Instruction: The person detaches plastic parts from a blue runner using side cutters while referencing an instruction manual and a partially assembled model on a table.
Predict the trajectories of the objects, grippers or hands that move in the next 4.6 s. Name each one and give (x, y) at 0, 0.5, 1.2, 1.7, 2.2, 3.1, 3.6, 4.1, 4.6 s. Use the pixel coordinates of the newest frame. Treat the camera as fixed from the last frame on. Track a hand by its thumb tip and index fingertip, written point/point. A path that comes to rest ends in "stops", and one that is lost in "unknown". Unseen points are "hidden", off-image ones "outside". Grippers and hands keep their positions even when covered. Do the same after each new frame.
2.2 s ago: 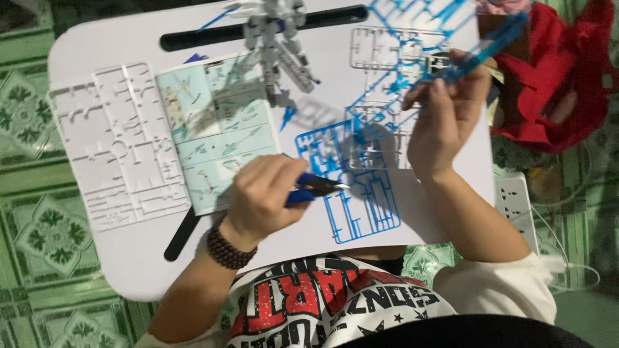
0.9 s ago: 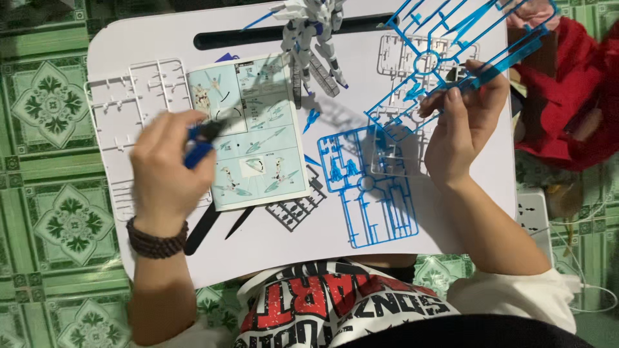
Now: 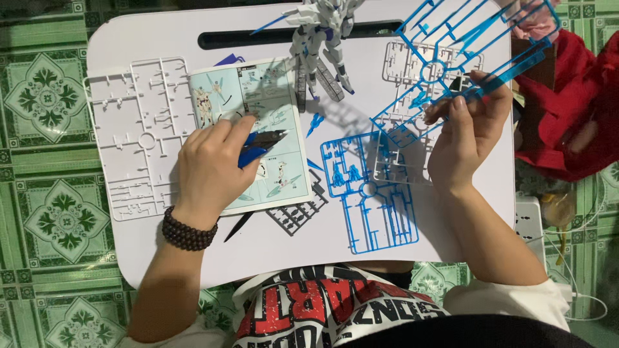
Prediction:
blue-handled side cutters: (251, 148) (199, 130) (200, 129) (199, 116) (221, 122) (236, 136) (224, 136) (236, 136) (243, 137)
translucent blue runner with blade parts: (436, 71) (444, 64) (445, 66) (444, 65) (457, 61) (446, 61) stops
left hand: (252, 151)/(252, 121) (223, 157)/(193, 133) (217, 134)/(191, 126) (207, 135)/(182, 111) (227, 128)/(209, 112) (243, 142)/(231, 127) (230, 151)/(206, 124) (241, 145)/(229, 123) (246, 146)/(233, 124)
right hand: (459, 99)/(474, 81) (466, 94)/(483, 76) (469, 98)/(484, 81) (466, 99)/(483, 83) (477, 97)/(499, 78) (471, 98)/(492, 81) (471, 93)/(487, 78) (470, 93)/(490, 77) (467, 93)/(492, 70)

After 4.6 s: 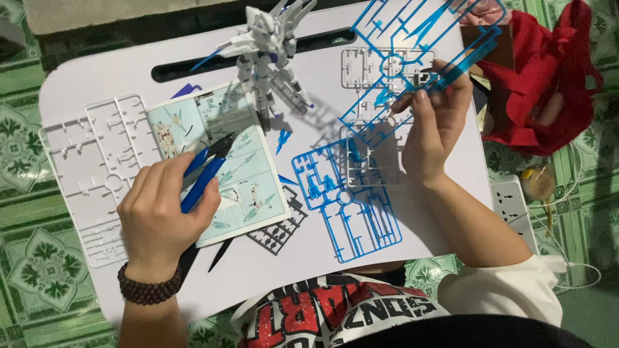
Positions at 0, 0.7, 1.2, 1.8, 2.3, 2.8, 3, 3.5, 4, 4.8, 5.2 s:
blue-handled side cutters: (205, 169) (164, 193) (180, 218) (210, 219) (195, 242) (201, 176) (200, 175) (198, 171) (194, 175) (188, 158) (185, 161)
translucent blue runner with blade parts: (394, 66) (398, 64) (397, 65) (395, 65) (391, 64) (393, 67) (389, 68) (396, 74) (381, 73) stops
left hand: (209, 177)/(193, 158) (173, 215)/(148, 179) (187, 235)/(154, 201) (220, 239)/(196, 204) (214, 265)/(176, 225) (214, 186)/(193, 161) (215, 183)/(194, 161) (212, 179)/(191, 159) (212, 182)/(189, 161) (198, 167)/(178, 149) (197, 165)/(173, 149)
right hand: (419, 95)/(438, 70) (424, 93)/(444, 67) (425, 93)/(443, 64) (425, 93)/(447, 63) (422, 92)/(446, 54) (427, 95)/(451, 59) (422, 94)/(441, 60) (425, 96)/(454, 55) (412, 97)/(433, 60) (416, 107)/(438, 71) (415, 104)/(439, 64)

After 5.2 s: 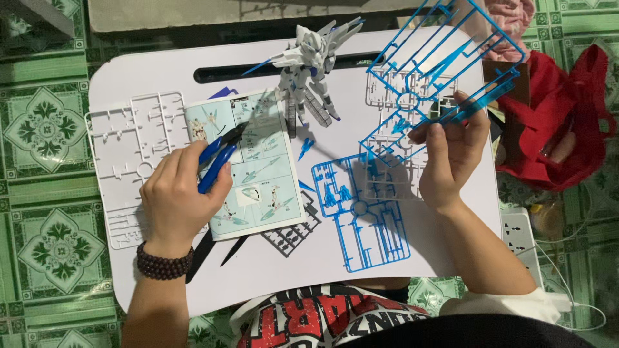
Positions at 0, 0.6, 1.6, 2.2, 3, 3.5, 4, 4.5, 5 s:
blue-handled side cutters: (216, 158) (224, 161) (237, 164) (250, 173) (250, 191) (229, 167) (216, 158) (221, 156) (227, 157)
instruction manual booklet: (242, 165) (242, 165) (242, 165) (247, 164) (247, 177) stops
left hand: (226, 163)/(206, 145) (237, 169)/(218, 148) (248, 171)/(232, 151) (259, 180)/(247, 158) (258, 199)/(251, 177) (237, 175)/(223, 153) (223, 163)/(207, 143) (228, 163)/(210, 143) (233, 163)/(217, 143)

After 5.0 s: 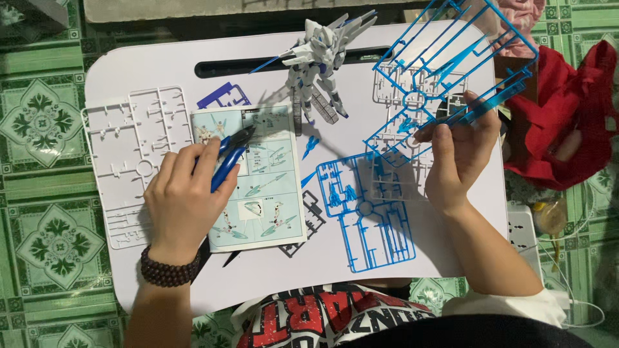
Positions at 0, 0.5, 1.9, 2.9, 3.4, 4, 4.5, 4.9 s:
blue-handled side cutters: (228, 158) (230, 156) (180, 170) (57, 151) (112, 145) (240, 243) (233, 236) (355, 287)
translucent blue runner with blade parts: (416, 100) (415, 102) (417, 123) (142, 156) (159, 160) stops
translucent blue runner with small parts: (365, 207) (365, 207) (365, 207) (365, 211) (358, 236) (370, 245) (373, 202) (431, 187)
left hand: (234, 164)/(217, 143) (233, 161)/(219, 143) (208, 185)/(193, 147) (85, 147)/(82, 142) (124, 150)/(110, 147) (275, 265)/(276, 226) (297, 242)/(282, 230) (373, 302)/(365, 247)
right hand: (444, 129)/(470, 102) (446, 128)/(471, 104) (456, 151)/(506, 111) (384, 239)/(411, 225) (395, 259)/(407, 248) (414, 246)/(432, 218) (481, 210)/(517, 179) (494, 208)/(401, 144)

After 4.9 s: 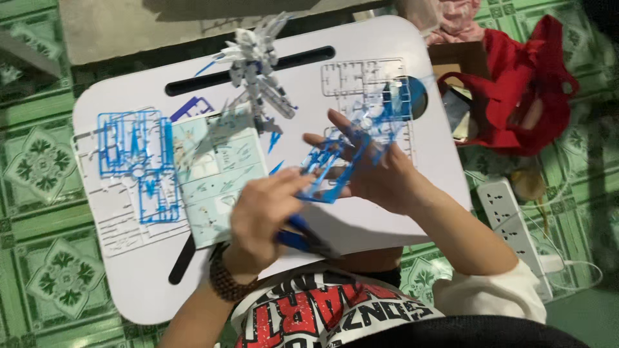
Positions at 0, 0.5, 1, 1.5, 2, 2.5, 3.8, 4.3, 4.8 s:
blue-handled side cutters: (295, 235) (304, 220) (270, 203) (281, 212) (283, 210) (291, 213) (332, 221) (337, 223) (333, 218)
translucent blue runner with small parts: (353, 145) (348, 124) (336, 124) (341, 128) (346, 125) (372, 109) (385, 76) (383, 77) (374, 87)
left hand: (305, 240)/(306, 205) (318, 208)/(308, 184) (267, 215)/(305, 199) (278, 215)/(315, 216) (273, 217)/(317, 213) (301, 232)/(312, 181) (332, 251)/(330, 207) (336, 254)/(331, 208) (335, 245)/(337, 215)
right hand: (392, 146)/(328, 116) (358, 156)/(344, 107) (345, 148)/(321, 106) (352, 150)/(323, 115) (355, 151)/(323, 126) (362, 139)/(345, 113) (381, 104)/(379, 82) (377, 104)/(378, 82) (371, 119)/(361, 93)

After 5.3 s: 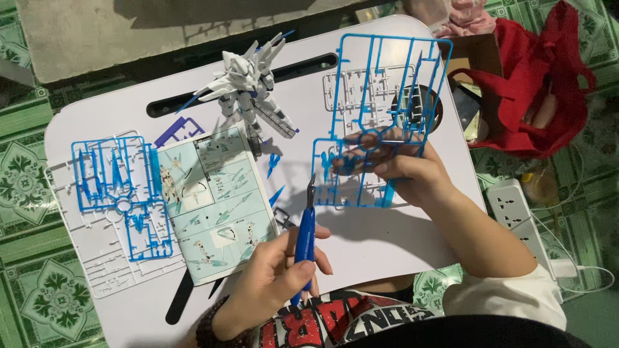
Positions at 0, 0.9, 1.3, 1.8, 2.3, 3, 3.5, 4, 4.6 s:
blue-handled side cutters: (306, 239) (282, 228) (266, 223) (245, 233) (208, 233) (304, 254) (341, 252) (341, 238) (341, 234)
translucent blue runner with small parts: (368, 140) (398, 163) (347, 210) (333, 194) (365, 210) (362, 139) (347, 147) (365, 139) (373, 144)
left hand: (313, 260)/(329, 236) (284, 261)/(310, 230) (305, 246)/(301, 230) (300, 239)/(292, 228) (274, 242)/(264, 235) (320, 272)/(325, 238) (343, 253)/(369, 247) (352, 251)/(349, 253) (357, 251)/(337, 209)
right hand: (380, 171)/(363, 146) (378, 175)/(353, 160) (332, 202)/(339, 201) (371, 207)/(350, 154) (453, 117)/(369, 147) (399, 181)/(379, 139) (393, 182)/(376, 139) (397, 186)/(394, 146) (400, 187)/(409, 155)

